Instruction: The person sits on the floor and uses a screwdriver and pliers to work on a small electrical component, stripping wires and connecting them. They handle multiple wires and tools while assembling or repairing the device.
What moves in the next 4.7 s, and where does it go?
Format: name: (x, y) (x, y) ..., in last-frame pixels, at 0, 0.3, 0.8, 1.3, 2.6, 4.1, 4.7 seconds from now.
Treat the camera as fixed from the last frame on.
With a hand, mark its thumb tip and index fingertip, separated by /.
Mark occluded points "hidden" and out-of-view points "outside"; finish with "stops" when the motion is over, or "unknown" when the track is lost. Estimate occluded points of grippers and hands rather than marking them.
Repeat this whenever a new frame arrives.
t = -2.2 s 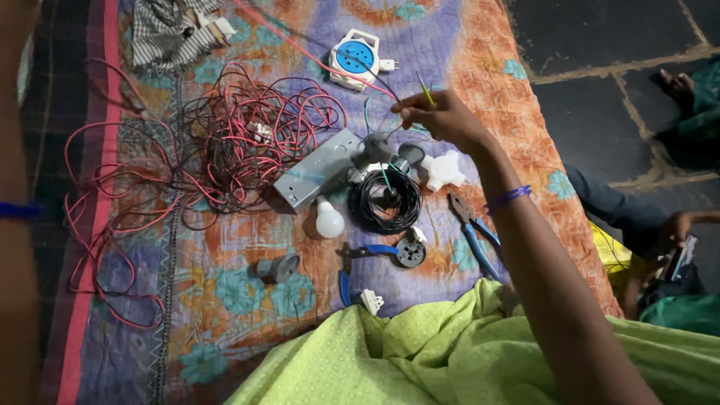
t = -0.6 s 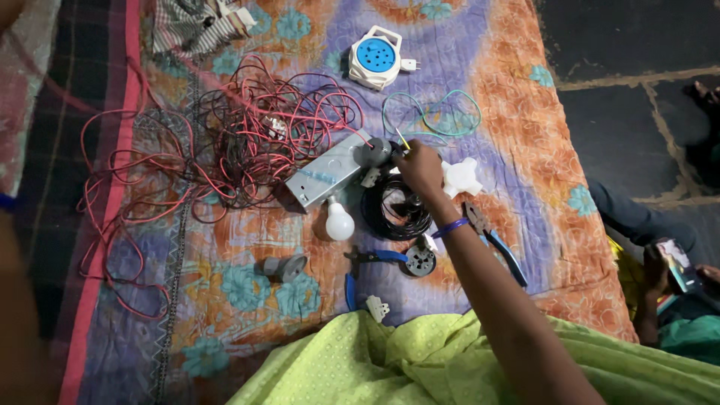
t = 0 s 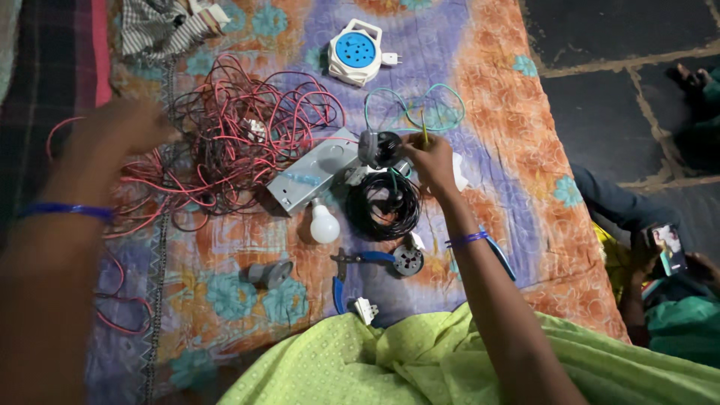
yellow screwdriver: (425, 133) (431, 132) (444, 132) (430, 132) (434, 163) stops
grey round electrical socket with cover: (378, 149) (383, 151) (400, 156) (397, 172) stops
tangled red and black wire: (238, 141) (258, 138) stops
left hand: (175, 137)/(159, 127) (371, 112)/(362, 89) (388, 172)/(398, 146) (405, 145)/(409, 148) (401, 132)/(406, 132) (410, 132)/(408, 151) (401, 124)/(408, 130)
right hand: (402, 147)/(404, 146) (408, 149)/(408, 141) (421, 145)/(423, 137) (414, 144)/(414, 135) (427, 168)/(429, 157) stops

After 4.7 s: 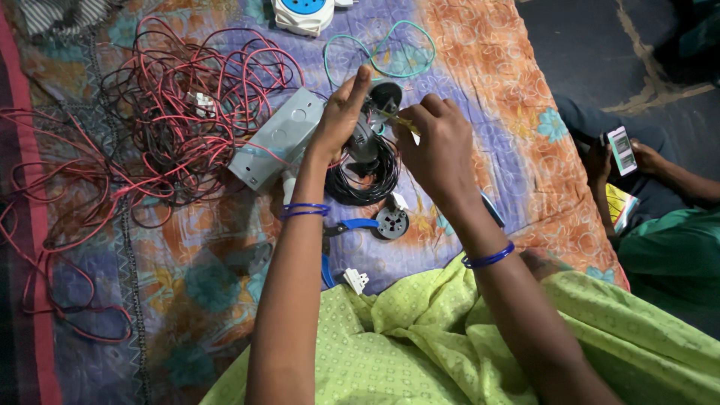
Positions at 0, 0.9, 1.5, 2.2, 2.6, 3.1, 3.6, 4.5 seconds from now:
yellow screwdriver: (403, 123) (403, 121) (404, 121) (400, 121) (389, 115) (402, 115) stops
left hand: (363, 74)/(373, 76) (360, 72)/(364, 69) (360, 70)/(365, 70) (363, 68)/(376, 87) (372, 70)/(373, 96) (356, 76)/(366, 85) (363, 77)/(372, 90) (369, 78)/(379, 94)

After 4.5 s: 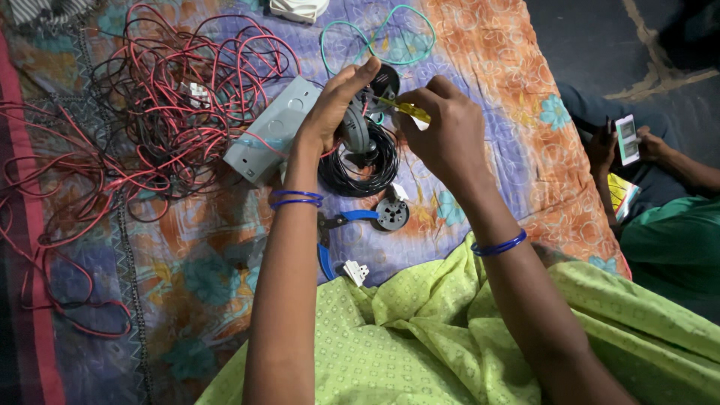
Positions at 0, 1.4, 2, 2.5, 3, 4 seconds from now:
yellow screwdriver: (405, 108) (404, 108) (389, 106) (398, 109) stops
left hand: (369, 64)/(379, 82) (377, 68)/(374, 91) (373, 69)/(374, 89) (364, 61)/(379, 76) (359, 58)/(370, 66) (364, 63)/(364, 62)

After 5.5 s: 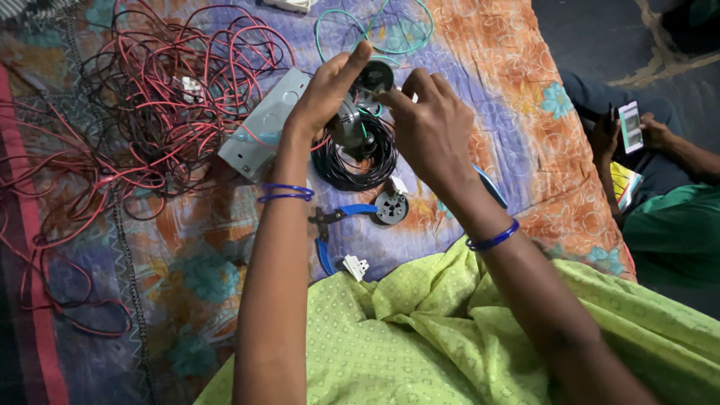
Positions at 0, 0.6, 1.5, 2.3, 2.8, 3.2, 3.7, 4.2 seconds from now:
yellow screwdriver: (380, 97) (399, 106) (402, 106) (399, 108) (388, 107) (384, 108) (392, 112) (391, 109)
left hand: (361, 51)/(364, 80) (361, 52)/(365, 54) (362, 52)/(366, 52) (367, 56)/(373, 74) (370, 59)/(367, 89) (366, 63)/(365, 93) (363, 61)/(371, 89) (361, 61)/(365, 76)
right hand: (393, 105)/(380, 98) (396, 111)/(401, 100) (398, 111)/(399, 99) (391, 108)/(397, 100) (390, 114)/(387, 105) (400, 112)/(383, 105) (392, 117)/(382, 104) (391, 111)/(393, 104)

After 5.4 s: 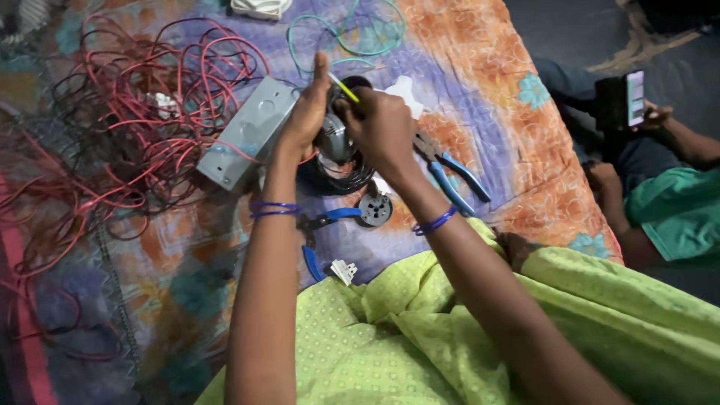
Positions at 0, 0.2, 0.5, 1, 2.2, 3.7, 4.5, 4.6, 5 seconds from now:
yellow screwdriver: (347, 90) (341, 88) (342, 87) (341, 88) (363, 111) (357, 114) stops
left hand: (317, 58)/(330, 81) (312, 59)/(329, 95) (312, 60)/(330, 95) (304, 60)/(327, 92) (300, 60)/(320, 73) (312, 65)/(319, 69) (316, 66)/(321, 65) (315, 65)/(322, 64) (316, 62)/(330, 81)
right hand: (339, 103)/(352, 102) (337, 103)/(349, 100) (339, 103)/(349, 99) (340, 114)/(349, 99) (358, 116)/(358, 103) (364, 117)/(349, 107) (354, 120)/(354, 107) stops

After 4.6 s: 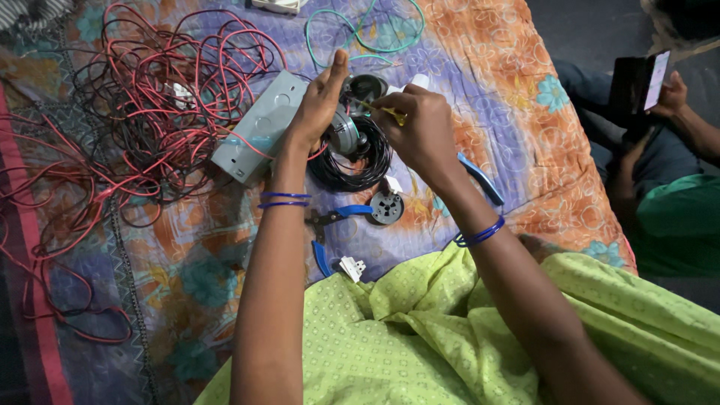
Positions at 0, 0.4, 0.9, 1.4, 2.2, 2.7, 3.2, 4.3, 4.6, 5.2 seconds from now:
yellow screwdriver: (384, 110) (379, 113) (382, 110) (377, 112) (388, 104) (388, 106) (373, 105) (377, 110) (379, 110) (391, 70)
grey round electrical socket with cover: (345, 125) (344, 124) (345, 123) (345, 123) (345, 119) (345, 120) (344, 122) (345, 120) (346, 121) (348, 102)
left hand: (337, 59)/(342, 58) (338, 56)/(349, 76) (340, 56)/(341, 56) (343, 54)/(350, 71) (332, 49)/(335, 51) (332, 50)/(342, 58) (339, 54)/(341, 53) (339, 51)/(341, 46) (342, 54)/(346, 56) (325, 35)/(335, 42)
right hand: (374, 115)/(375, 102) (376, 117)/(370, 106) (374, 113)/(379, 106) (380, 116)/(372, 105) (382, 111)/(386, 97) (381, 113)/(383, 97) (379, 106)/(388, 107) (375, 112)/(384, 106) (379, 117)/(380, 99) (389, 83)/(403, 80)

